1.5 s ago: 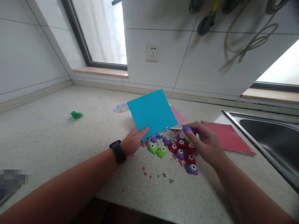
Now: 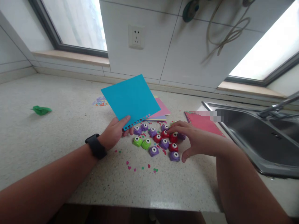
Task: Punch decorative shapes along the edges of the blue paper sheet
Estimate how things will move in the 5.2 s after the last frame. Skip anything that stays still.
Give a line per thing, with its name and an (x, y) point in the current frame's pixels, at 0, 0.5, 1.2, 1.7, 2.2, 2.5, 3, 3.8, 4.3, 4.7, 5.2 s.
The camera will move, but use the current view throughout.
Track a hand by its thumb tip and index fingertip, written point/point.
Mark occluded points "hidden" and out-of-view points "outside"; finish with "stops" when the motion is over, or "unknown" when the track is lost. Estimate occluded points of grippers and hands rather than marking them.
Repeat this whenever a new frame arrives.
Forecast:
blue paper sheet: (130, 101) (129, 101) (130, 101) (131, 100) (130, 99) (130, 99) (126, 102) (118, 108) (125, 108) (136, 106) (138, 107)
red craft punch: (165, 134) (165, 134) (163, 135) (181, 116) (187, 115) (191, 115) (186, 113) (195, 121) (189, 123) (180, 122) (170, 125)
purple craft punch: (174, 156) (157, 148) stops
left hand: (131, 116)/(131, 133) (131, 116)/(131, 132) (131, 116)/(131, 133) (133, 117)/(132, 135) (135, 118)/(134, 137) (135, 118)/(133, 136) (137, 119)/(133, 137) (137, 122)/(129, 139) (136, 124)/(132, 139) (141, 126)/(134, 141) (139, 129)/(131, 143)
right hand: (180, 160)/(167, 135) (161, 153)/(160, 134) (163, 136)/(162, 133) (175, 120)/(176, 113) (176, 126)/(179, 111) (178, 125)/(181, 109) (174, 123)/(173, 110) (173, 132)/(177, 118) (171, 132)/(170, 120) (170, 123)/(166, 125) (164, 122)/(161, 127)

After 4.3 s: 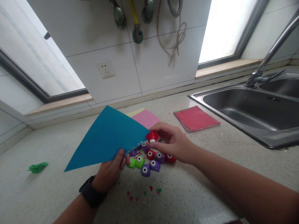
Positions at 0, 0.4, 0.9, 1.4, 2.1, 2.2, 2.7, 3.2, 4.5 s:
blue paper sheet: (107, 137) (117, 131) (119, 131) (121, 131) (120, 130) stops
red craft punch: (152, 137) (149, 137) (146, 140) (146, 140) (145, 141) stops
left hand: (123, 148)/(126, 165) (127, 149)/(126, 166) (127, 152)/(123, 170) (128, 151)/(124, 166) (128, 151)/(124, 164) (128, 151)/(123, 165) (128, 152)/(125, 161) (128, 152)/(125, 164) (129, 152)/(124, 166)
right hand: (149, 147)/(148, 134) (147, 138)/(148, 140) (143, 138)/(146, 142) stops

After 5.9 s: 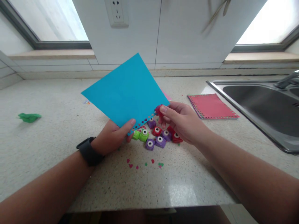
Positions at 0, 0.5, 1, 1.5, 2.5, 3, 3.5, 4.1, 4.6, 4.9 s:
blue paper sheet: (127, 93) (125, 92) (128, 93) (135, 98) (139, 97) (126, 85) (126, 85) (116, 83) (109, 88) (105, 90)
red craft punch: (160, 111) (168, 114) (165, 120) (163, 125) stops
green craft punch: (144, 135) (144, 135) (144, 135) (144, 135) (144, 135) (144, 135) (145, 133) (169, 99) (180, 95) (177, 101)
left hand: (135, 120)/(129, 134) (132, 116)/(127, 132) (132, 115)/(125, 126) (134, 119)/(132, 120) (135, 120)/(126, 139) (128, 110)/(126, 131) stops
right hand: (160, 106)/(157, 114) (165, 110)/(165, 115) (158, 122)/(162, 126) (170, 102)/(165, 110) (165, 105)/(165, 111) (158, 116)/(159, 118) (143, 134)/(144, 129) (172, 99)/(172, 96) (177, 105)/(185, 81) (174, 111)/(181, 91)

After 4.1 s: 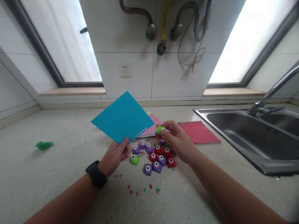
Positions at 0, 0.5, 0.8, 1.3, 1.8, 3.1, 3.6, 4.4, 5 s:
blue paper sheet: (123, 118) (117, 122) (115, 124) (113, 127) (109, 131) (130, 123) (133, 123) stops
green craft punch: (160, 130) (167, 128) (165, 132) (165, 135) (164, 137) (159, 135) (158, 137) stops
left hand: (128, 137)/(127, 156) (130, 138)/(128, 157) (129, 138)/(128, 157) (130, 139)/(129, 156) (130, 140)/(129, 155) (133, 142)/(129, 160) (134, 144)/(127, 162) stops
right hand: (161, 131)/(162, 128) (164, 136)/(167, 121) (162, 140)/(165, 127) (163, 141)/(166, 130) (162, 144)/(164, 132) (159, 137)/(156, 134) (158, 134)/(156, 137) (156, 135)/(154, 138) (155, 136)/(155, 138)

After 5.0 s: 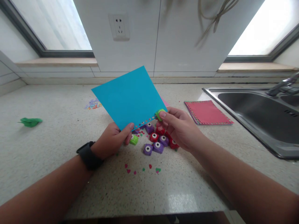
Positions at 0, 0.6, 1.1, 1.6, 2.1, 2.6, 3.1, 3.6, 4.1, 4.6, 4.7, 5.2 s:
blue paper sheet: (131, 98) (130, 98) (130, 98) (130, 98) (129, 96) (126, 95) (125, 94) (140, 106) (146, 104) stops
green craft punch: (161, 115) (161, 115) (161, 115) (161, 115) (161, 115) (168, 108) (160, 118) hidden hidden hidden hidden hidden
left hand: (133, 124)/(125, 144) (134, 125)/(125, 145) (134, 125)/(125, 145) (133, 125)/(125, 145) (133, 124)/(126, 144) (131, 121)/(127, 142) (129, 117)/(121, 138) (132, 124)/(122, 139) (127, 117)/(125, 135) (129, 119)/(127, 127) (129, 119)/(128, 127) (127, 118)/(123, 129)
right hand: (159, 112)/(158, 116) (158, 113)/(159, 116) (159, 112)/(160, 116) (158, 114)/(161, 118) (159, 114)/(160, 118) (168, 104)/(166, 109) (158, 118)/(157, 112) (165, 109)/(163, 121) (165, 105)/(165, 115) (166, 104)/(166, 113) stops

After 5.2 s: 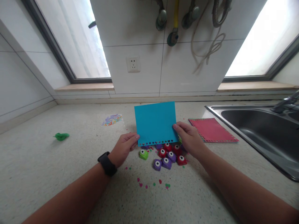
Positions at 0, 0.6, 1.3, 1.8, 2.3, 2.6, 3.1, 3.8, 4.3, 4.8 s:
blue paper sheet: (156, 123) (156, 124) (145, 124) (139, 120) (137, 119) (135, 120) (132, 121) (131, 123) (134, 122) (138, 125)
purple craft punch: (158, 144) (158, 144) (158, 144) (157, 144) (168, 129) (179, 122) (179, 130) (179, 133) (178, 130) (172, 133)
left hand: (140, 136)/(136, 145) (140, 136)/(135, 146) (141, 134)/(144, 132) (137, 131)/(138, 132) (137, 131)/(132, 141) (138, 134)/(133, 141) (139, 134)/(130, 143) (140, 135)/(135, 142) (144, 138)/(139, 141) (140, 138)/(139, 132)
right hand: (173, 124)/(172, 132) (173, 125)/(172, 132) (173, 126)/(170, 125) (155, 143)/(162, 142) (166, 129)/(167, 129) (183, 122)/(182, 121) (172, 137)/(176, 128) (171, 141)/(176, 130) (171, 134)/(170, 128) (169, 131)/(167, 135)

